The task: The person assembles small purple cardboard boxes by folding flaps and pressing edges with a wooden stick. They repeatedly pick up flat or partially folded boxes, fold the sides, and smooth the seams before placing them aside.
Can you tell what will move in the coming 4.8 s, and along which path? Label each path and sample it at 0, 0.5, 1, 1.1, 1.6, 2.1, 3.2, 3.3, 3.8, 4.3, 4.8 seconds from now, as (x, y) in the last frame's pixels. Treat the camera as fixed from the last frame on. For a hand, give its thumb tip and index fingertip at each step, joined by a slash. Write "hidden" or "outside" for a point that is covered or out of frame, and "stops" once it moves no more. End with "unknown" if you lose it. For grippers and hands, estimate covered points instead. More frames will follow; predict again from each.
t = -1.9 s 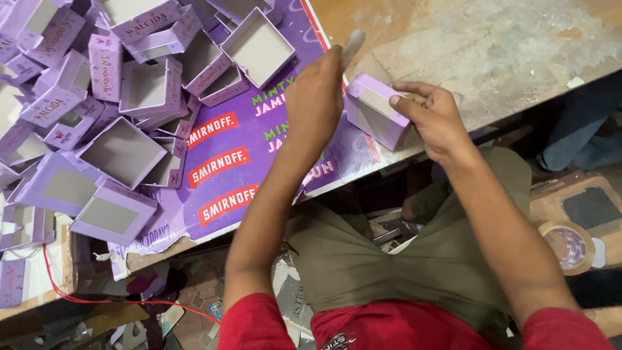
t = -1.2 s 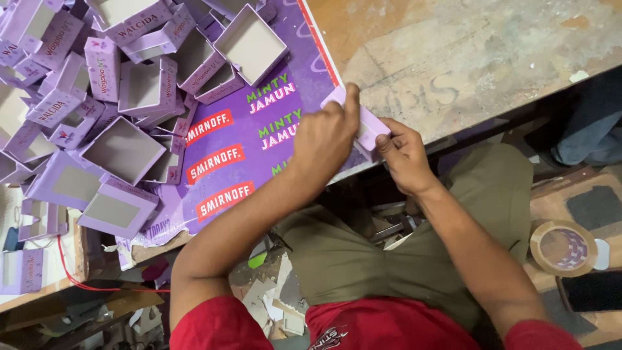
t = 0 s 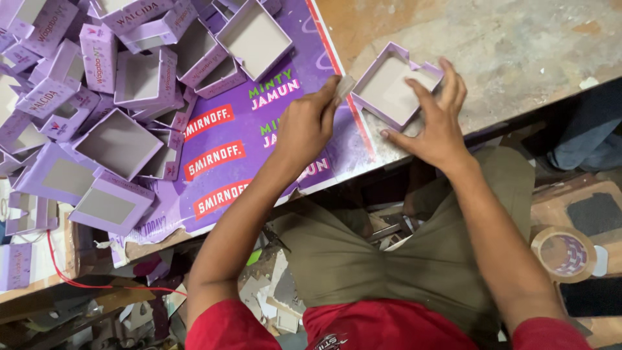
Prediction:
flat wooden stick: (342, 90) (347, 85) (396, 120) (392, 115) (394, 116) (302, 97) (293, 126) (293, 126) (295, 105) (333, 37) outside
left hand: (335, 101)/(337, 73) (338, 99)/(344, 73) (384, 140)/(393, 109) (381, 131)/(386, 101) (376, 129)/(385, 100) (315, 103)/(293, 82) unknown
right hand: (384, 134)/(403, 84) (386, 127)/(425, 63) (388, 117)/(432, 65) (387, 122)/(430, 65) (386, 120)/(429, 72) (387, 121)/(429, 69) (378, 129)/(421, 74) (379, 129)/(419, 75) (382, 121)/(416, 71) (381, 122)/(407, 72) (381, 117)/(413, 67)

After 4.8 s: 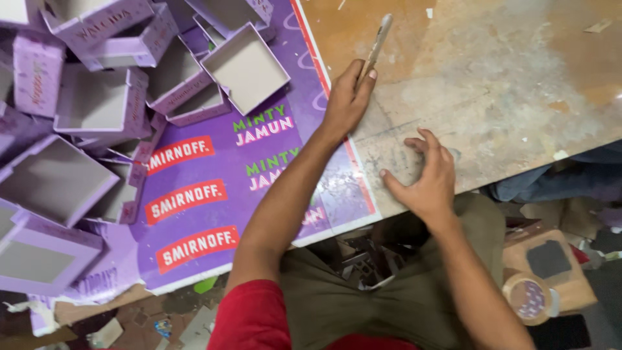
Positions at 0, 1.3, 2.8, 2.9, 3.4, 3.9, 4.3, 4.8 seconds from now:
flat wooden stick: (372, 56) (359, 50) (417, 149) (423, 147) (409, 103) (374, 122) (358, 112) (366, 104)
small purple cardboard box: hidden (446, 71) (428, 107) (431, 105) (429, 106) (435, 94) (462, 86) (371, 147)
left hand: (373, 71)/(368, 72) (364, 71)/(367, 69) (402, 157)/(413, 146) (402, 154)/(419, 139) (389, 120)/(403, 97) (381, 119)/(388, 110) (364, 95)/(372, 96) (365, 109)/(366, 88)
right hand: (388, 168)/(424, 127) (454, 97)/(478, 85) (441, 102)/(444, 52) (441, 103)/(445, 53) (435, 103)/(443, 50) (423, 109)/(451, 71) (434, 117)/(453, 115) (394, 153)/(379, 152)

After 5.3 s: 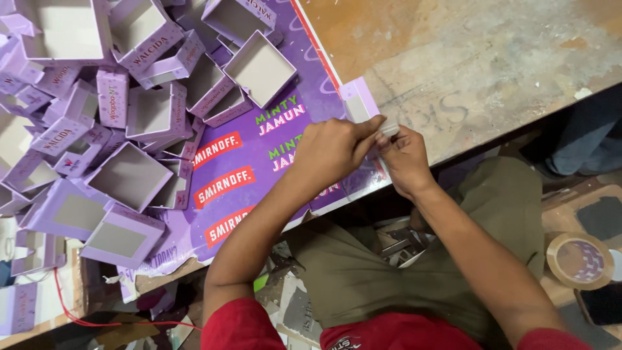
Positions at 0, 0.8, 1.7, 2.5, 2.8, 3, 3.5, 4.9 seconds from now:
flat wooden stick: (383, 131) (343, 95) (369, 130) (302, 91) (301, 91) (301, 92) (300, 93) (330, 37)
small purple cardboard box: (362, 112) (386, 102) (381, 103) (374, 51) hidden hidden hidden hidden
left hand: (378, 136)/(381, 117) (342, 99)/(341, 83) (364, 136)/(365, 119) (303, 100)/(292, 88) (300, 104)/(294, 98) (298, 105)/(293, 100) (303, 101)/(292, 91) (332, 52)/(320, 42)
right hand: (379, 134)/(371, 133) (377, 147)/(396, 110) (374, 142)/(406, 103) (372, 75)/(395, 67) (221, 77)/(234, 35) (260, 91)/(270, 48) (340, 92)/(345, 84) (346, 30)/(336, 38)

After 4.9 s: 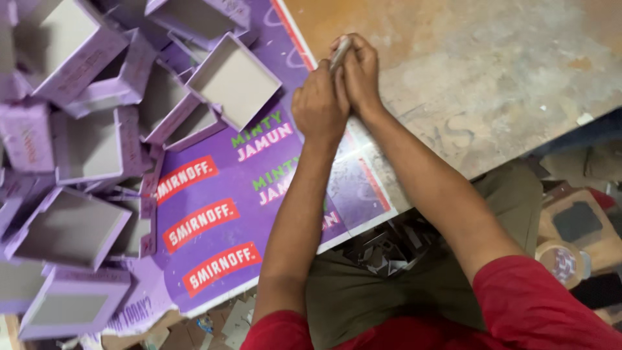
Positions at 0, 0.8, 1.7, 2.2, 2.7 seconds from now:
flat wooden stick: (337, 58) (300, 89) (355, 91) (389, 98) (363, 121)
small purple cardboard box: hidden (515, 6) (468, 66) (442, 87) (426, 95)
left hand: (339, 75)/(327, 64) (298, 97)/(289, 89) (378, 84)/(355, 61) (394, 109)/(399, 87) (376, 112)/(382, 87)
right hand: (347, 45)/(335, 53) (321, 48)/(320, 61) (489, 81)/(504, 62) (484, 86)/(485, 80) (442, 109)/(444, 71)

